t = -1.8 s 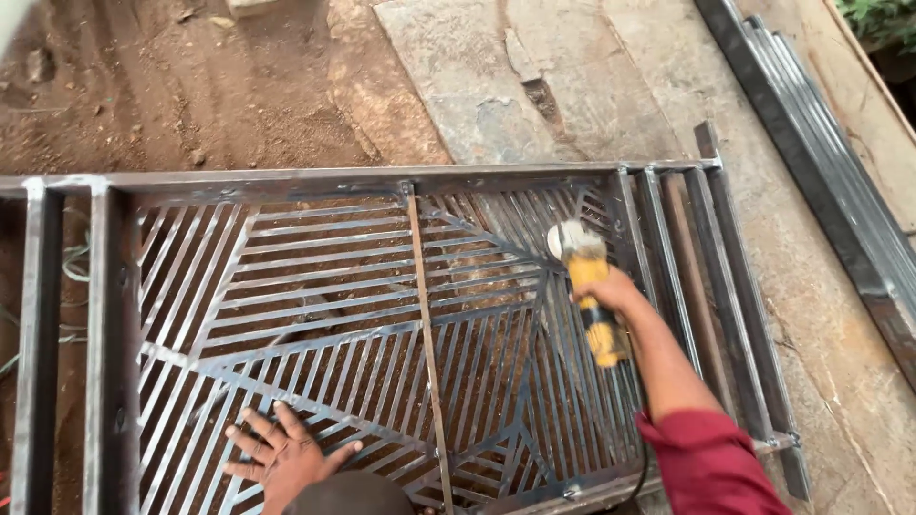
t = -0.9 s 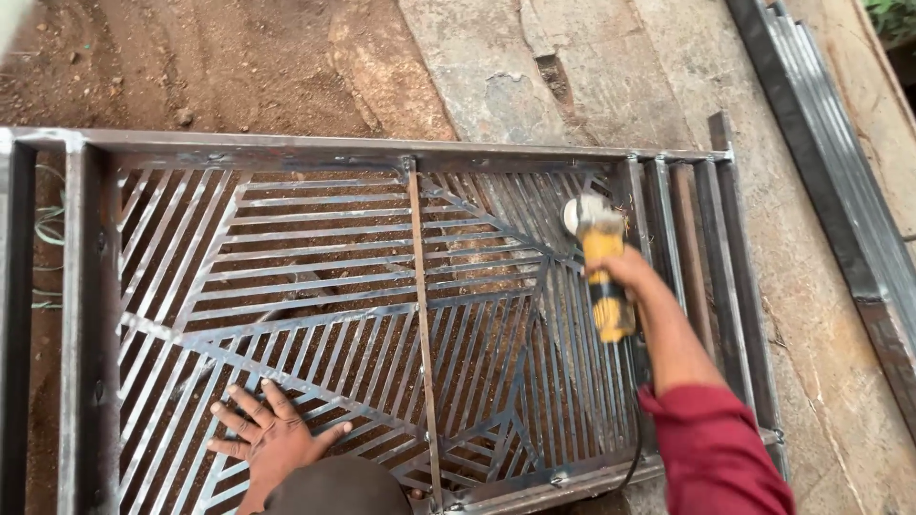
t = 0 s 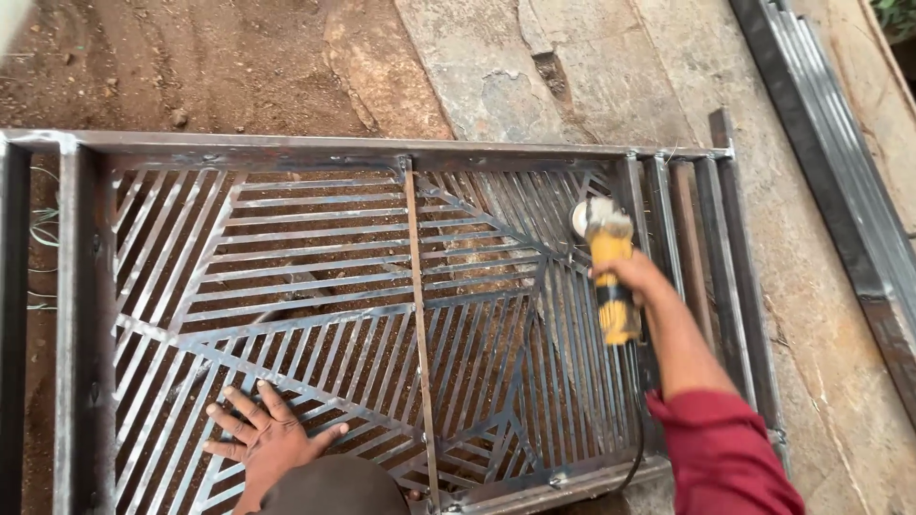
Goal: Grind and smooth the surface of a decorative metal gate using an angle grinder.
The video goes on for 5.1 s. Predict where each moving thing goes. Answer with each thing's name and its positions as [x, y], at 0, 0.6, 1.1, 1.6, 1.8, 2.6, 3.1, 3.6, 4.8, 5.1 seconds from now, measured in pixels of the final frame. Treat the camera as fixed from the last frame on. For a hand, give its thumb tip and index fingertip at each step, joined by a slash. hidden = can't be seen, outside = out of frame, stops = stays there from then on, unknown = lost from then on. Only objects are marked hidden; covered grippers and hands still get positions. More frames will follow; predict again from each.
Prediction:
yellow angle grinder: [611, 266] [616, 220] [626, 362] [598, 381] [590, 349] [565, 296] [596, 309] [608, 310] [587, 290] [586, 288]
left hand: [341, 426]/[259, 389] [343, 426]/[262, 388] [336, 410]/[264, 378] [475, 353]/[428, 282] [586, 403]/[543, 330] [582, 363]/[543, 322] [586, 388]/[566, 326] [587, 380]/[569, 321] [515, 387]/[497, 288] [515, 384]/[494, 286]
right hand: [594, 274]/[598, 259] [599, 224]/[607, 224] [610, 372]/[611, 359] [581, 385]/[586, 371] [577, 345]/[591, 341] [544, 301]/[555, 292] [574, 311]/[578, 307] [588, 303]/[591, 302] [573, 287]/[584, 282] [569, 282]/[580, 279]

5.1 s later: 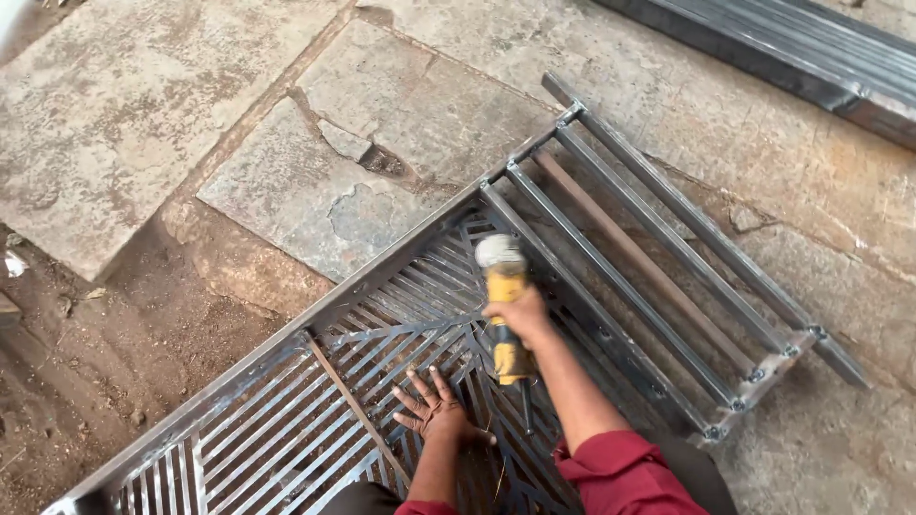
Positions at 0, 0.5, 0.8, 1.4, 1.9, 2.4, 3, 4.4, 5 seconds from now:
yellow angle grinder: [505, 303] [500, 283] [477, 290] [554, 195] [549, 184] [545, 180] [547, 179] [551, 181] [530, 204]
right hand: [485, 314]/[497, 297] [478, 295]/[495, 276] [463, 301]/[480, 281] [541, 213]/[558, 175] [538, 199]/[556, 159] [537, 201]/[548, 162] [536, 197]/[548, 159] [543, 199]/[551, 164] [526, 224]/[530, 183]

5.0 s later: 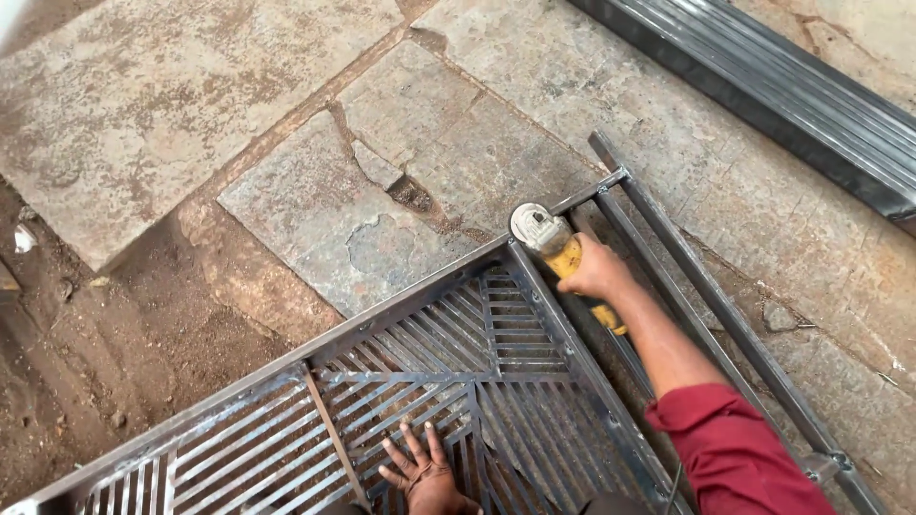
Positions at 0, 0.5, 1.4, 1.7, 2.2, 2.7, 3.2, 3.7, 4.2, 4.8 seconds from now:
yellow angle grinder: [570, 266] [551, 266] [550, 258] [542, 262] [551, 259] [600, 248] [609, 254] [642, 213] [644, 209] [644, 206]
left hand: [482, 503]/[423, 422] [484, 509]/[422, 424] [486, 509]/[423, 426] [486, 508]/[421, 426] [485, 503]/[422, 424] [439, 470]/[420, 421] [485, 499]/[425, 426] [419, 451]/[420, 422] stops
right hand: [562, 288]/[573, 243] [545, 290]/[558, 240] [543, 284]/[561, 238] [537, 285]/[552, 235] [544, 283]/[561, 233] [586, 268]/[605, 229] [598, 274]/[606, 229] [627, 228]/[651, 191] [631, 228]/[650, 185] [630, 226]/[648, 183]

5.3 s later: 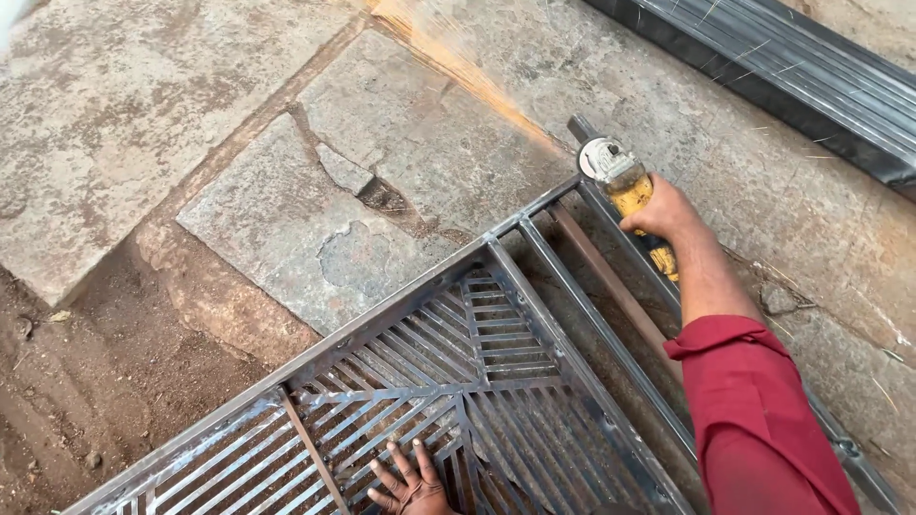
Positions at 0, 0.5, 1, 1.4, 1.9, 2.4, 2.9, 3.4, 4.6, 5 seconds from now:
yellow angle grinder: [634, 205] [631, 210] [614, 223] [469, 366] [441, 367] [428, 370] [399, 405] [379, 413] [485, 352] [548, 418]
left hand: [413, 467]/[413, 437] [414, 462]/[409, 436] outside/[414, 443] outside/[411, 447] outside/[412, 444] outside/[407, 448] outside/[418, 490] outside/[452, 513] outside outside
right hand: [620, 229]/[642, 182] [618, 231]/[641, 186] [600, 241]/[616, 204] [468, 400]/[457, 336] [435, 401]/[424, 354] [423, 393]/[415, 366] [397, 436]/[402, 396] [379, 444]/[387, 403] [472, 370]/[475, 348] [539, 440]/[537, 407]

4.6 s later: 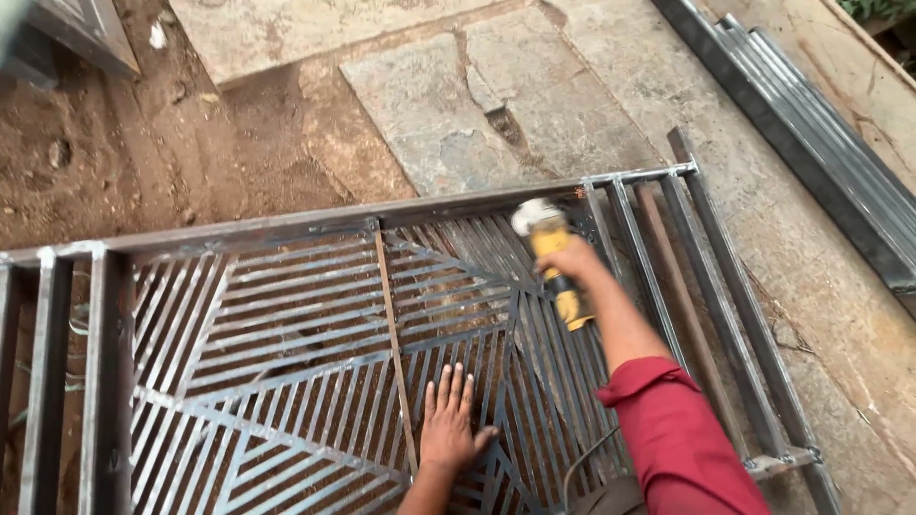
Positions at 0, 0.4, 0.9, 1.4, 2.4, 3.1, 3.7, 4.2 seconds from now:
yellow angle grinder: [554, 260] [584, 328] [582, 470] outside outside [485, 488] [506, 473] outside
left hand: [498, 427]/[466, 373] [477, 415]/[457, 366] [419, 440]/[389, 405] outside/[465, 504] outside outside outside outside
right hand: [539, 268]/[544, 258] [571, 340]/[575, 319] [572, 491]/[572, 462] outside outside/[575, 504] outside/[487, 469] [518, 511]/[507, 453] outside/[466, 508]

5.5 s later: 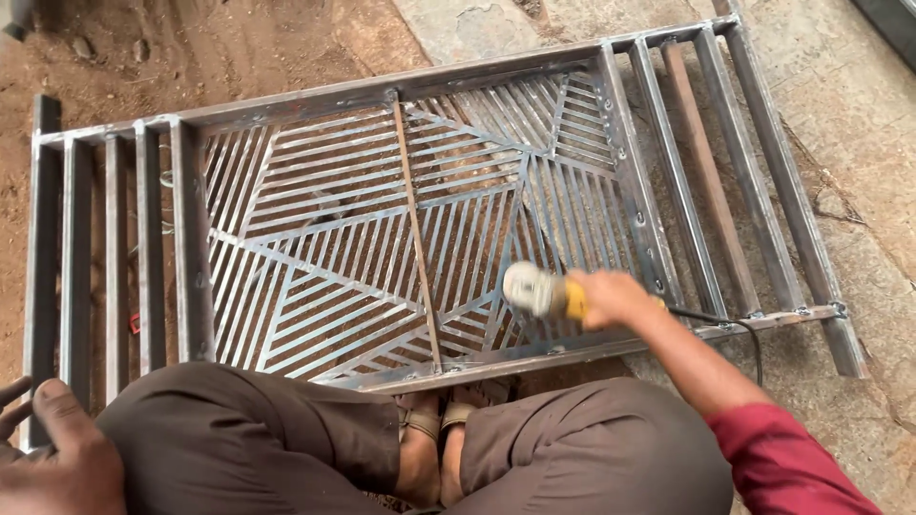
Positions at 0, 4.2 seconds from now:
yellow angle grinder: [575, 298] [711, 377]
left hand: [57, 417]/[38, 413] [145, 353]/[113, 341]
right hand: [584, 322]/[569, 286] [694, 399]/[703, 371]

